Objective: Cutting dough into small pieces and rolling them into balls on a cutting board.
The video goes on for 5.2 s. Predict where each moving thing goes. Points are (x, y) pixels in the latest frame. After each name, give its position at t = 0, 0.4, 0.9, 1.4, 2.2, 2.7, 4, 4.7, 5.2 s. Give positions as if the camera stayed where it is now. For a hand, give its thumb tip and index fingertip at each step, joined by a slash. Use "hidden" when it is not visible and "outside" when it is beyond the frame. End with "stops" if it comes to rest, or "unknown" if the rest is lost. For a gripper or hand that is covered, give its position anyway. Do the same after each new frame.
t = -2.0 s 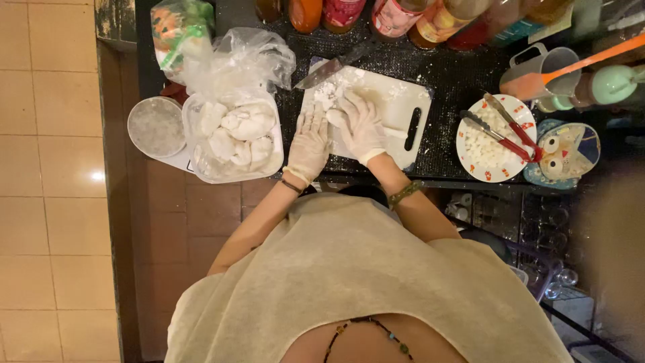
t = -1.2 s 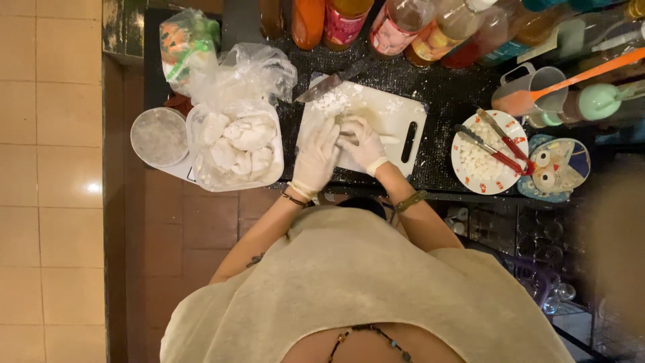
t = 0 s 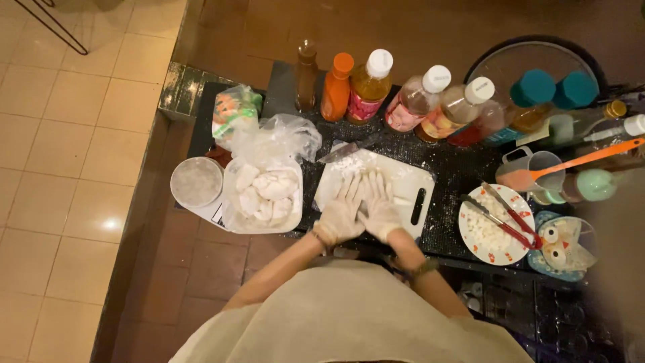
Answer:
white dough log: (368, 200) (369, 195) (362, 199) (360, 196) (359, 197) (354, 198) (356, 200) (363, 193) (362, 191)
left hand: (363, 219)/(362, 181) (366, 228)/(360, 185) (351, 199)/(356, 190) (357, 197)/(356, 190) (354, 188)/(355, 184) (331, 192)/(337, 180) (347, 203)/(351, 185) (346, 197)/(357, 180) (344, 194)/(356, 177)
right hand: (353, 206)/(364, 170) (356, 209)/(367, 179) (369, 209)/(369, 197) (364, 198)/(369, 190) (364, 189)/(371, 191) (368, 206)/(368, 190) (365, 190)/(381, 162) (379, 181)/(385, 162) (390, 163)/(410, 140)

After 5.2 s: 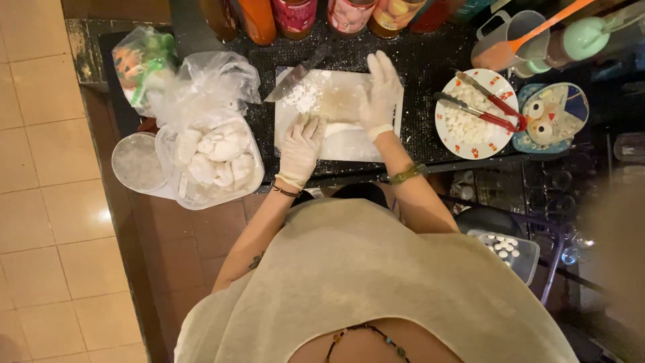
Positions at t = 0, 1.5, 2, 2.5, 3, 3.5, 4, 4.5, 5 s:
kitchen knife: (296, 75) (296, 75) (296, 75) (296, 75) (287, 85) (350, 87) (366, 132) (365, 132) (355, 122)
white dough log: (333, 129) (328, 134) (326, 134) (306, 136) (304, 139) (312, 135) (317, 128) stops
left hand: (315, 138)/(321, 116) (309, 145)/(316, 121) (328, 145)/(325, 120) (322, 141)/(320, 119) (324, 148)/(326, 130) (329, 135)/(337, 118) (350, 119)/(343, 111) (348, 121)/(343, 113) (346, 118)/(353, 107)
right hand: (357, 88)/(370, 52) (337, 107)/(348, 71) (334, 107)/(347, 72) (322, 102)/(331, 65) (317, 69)/(298, 52) (362, 108)/(360, 88) (373, 158)/(375, 144) (377, 162)/(373, 131) (367, 150)/(363, 121)

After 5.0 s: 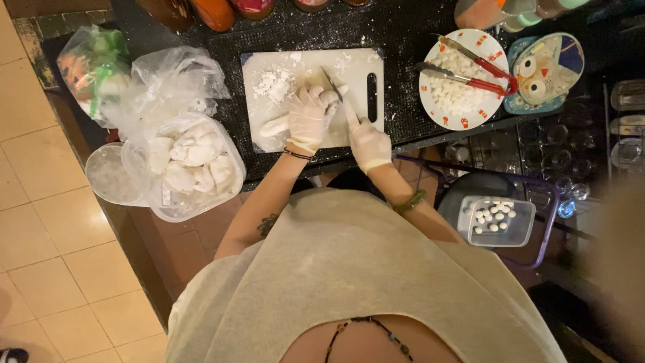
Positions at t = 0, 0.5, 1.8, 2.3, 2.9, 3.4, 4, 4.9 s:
kitchen knife: (345, 103) (348, 110) (341, 116) (338, 117) (347, 100) (355, 92) (360, 98) (362, 97)
left hand: (333, 100)/(339, 87) (332, 110)/(318, 94) (321, 113)/(311, 97) (317, 110)/(310, 93) (353, 119)/(314, 79) (352, 143)/(322, 87) (360, 115)/(318, 80) (352, 138)/(309, 82)
right hand: (361, 132)/(352, 101) (361, 139)/(356, 108) (350, 146)/(348, 118) (351, 143)/(344, 114) (355, 123)/(356, 114) (359, 119)/(364, 96) (364, 128)/(369, 100) (364, 125)/(369, 97)

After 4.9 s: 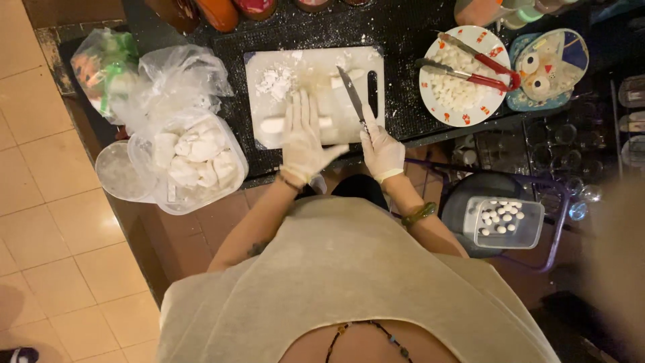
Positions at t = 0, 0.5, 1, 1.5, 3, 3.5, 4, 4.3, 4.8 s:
kitchen knife: (359, 107) (360, 112) (358, 111) (338, 123) (332, 125) (326, 122) (348, 101) (362, 95) (367, 78)
white dough log: (296, 124) (297, 124) (298, 111) (294, 113) (294, 114) (294, 113) (294, 104) (298, 115) (299, 107)
left hand: (350, 147)/(306, 93) (348, 148)/(313, 94) (346, 118)/(311, 73) (319, 114)/(314, 100) (312, 121)/(301, 103) (311, 117)/(304, 104) (340, 106)/(302, 54) (348, 143)/(315, 85) (351, 120)/(317, 68)
right hand: (362, 133)/(367, 106) (364, 137)/(371, 109) (362, 141)/(368, 115) (344, 148)/(349, 135) (342, 149)/(343, 133) (343, 140)/(331, 115) (351, 127)/(360, 121) (362, 127)/(369, 118) (368, 103)/(381, 73)

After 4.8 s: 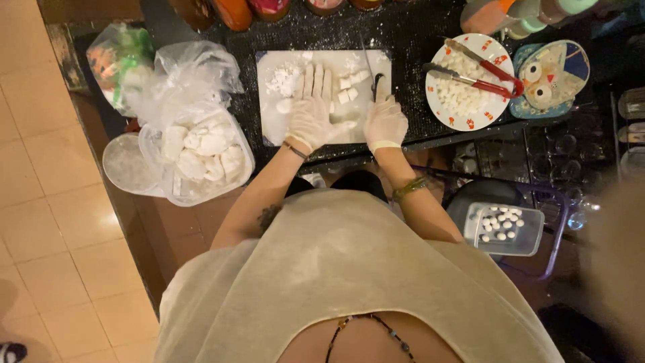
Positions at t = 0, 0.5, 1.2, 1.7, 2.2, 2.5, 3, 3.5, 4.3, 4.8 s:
white dough log: (305, 106) (307, 106) (306, 112) (304, 113) (304, 110) (304, 115) (306, 120) (306, 114) (313, 106) (316, 118)
left hand: (356, 122)/(326, 69) (335, 130)/(294, 81) (330, 142)/(293, 97) (321, 144)/(289, 103) (303, 129)/(282, 97) (308, 127)/(292, 91) (312, 134)/(285, 95) (309, 139)/(280, 101) (311, 108)/(302, 100) (307, 119)/(307, 113)
right hand: (373, 107)/(388, 79) (306, 88)/(315, 49) (303, 106)/(311, 69) (302, 116)/(305, 78) (319, 116)/(307, 81) (308, 131)/(303, 88) (308, 126)/(311, 88) (314, 125)/(318, 86) (324, 100)/(324, 96) (327, 107)/(334, 107)

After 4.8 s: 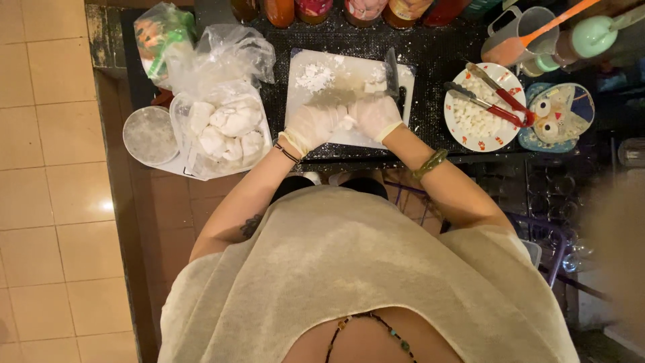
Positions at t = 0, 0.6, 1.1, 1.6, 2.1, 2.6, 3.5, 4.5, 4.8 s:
kitchen knife: (393, 92) (393, 92) (393, 92) (396, 101) (371, 135) (375, 136) (375, 133) (367, 133) (364, 128)
white dough log: (344, 121) (337, 120) (328, 116) stops
left hand: (336, 120)/(337, 115) (326, 110)/(330, 107) (327, 123)/(313, 98) (349, 124)/(346, 110) (348, 122)/(342, 110) (351, 120)/(343, 107) (347, 118)/(339, 105) (344, 117)/(336, 106) (349, 122)/(336, 99)
right hand: (355, 113)/(361, 114) (334, 118)/(350, 117) (389, 97)/(392, 84) (387, 130)/(404, 113) (373, 161)/(375, 146) (376, 159)/(379, 139) (378, 160)/(380, 134) (368, 159)/(371, 142) (367, 155)/(371, 133)

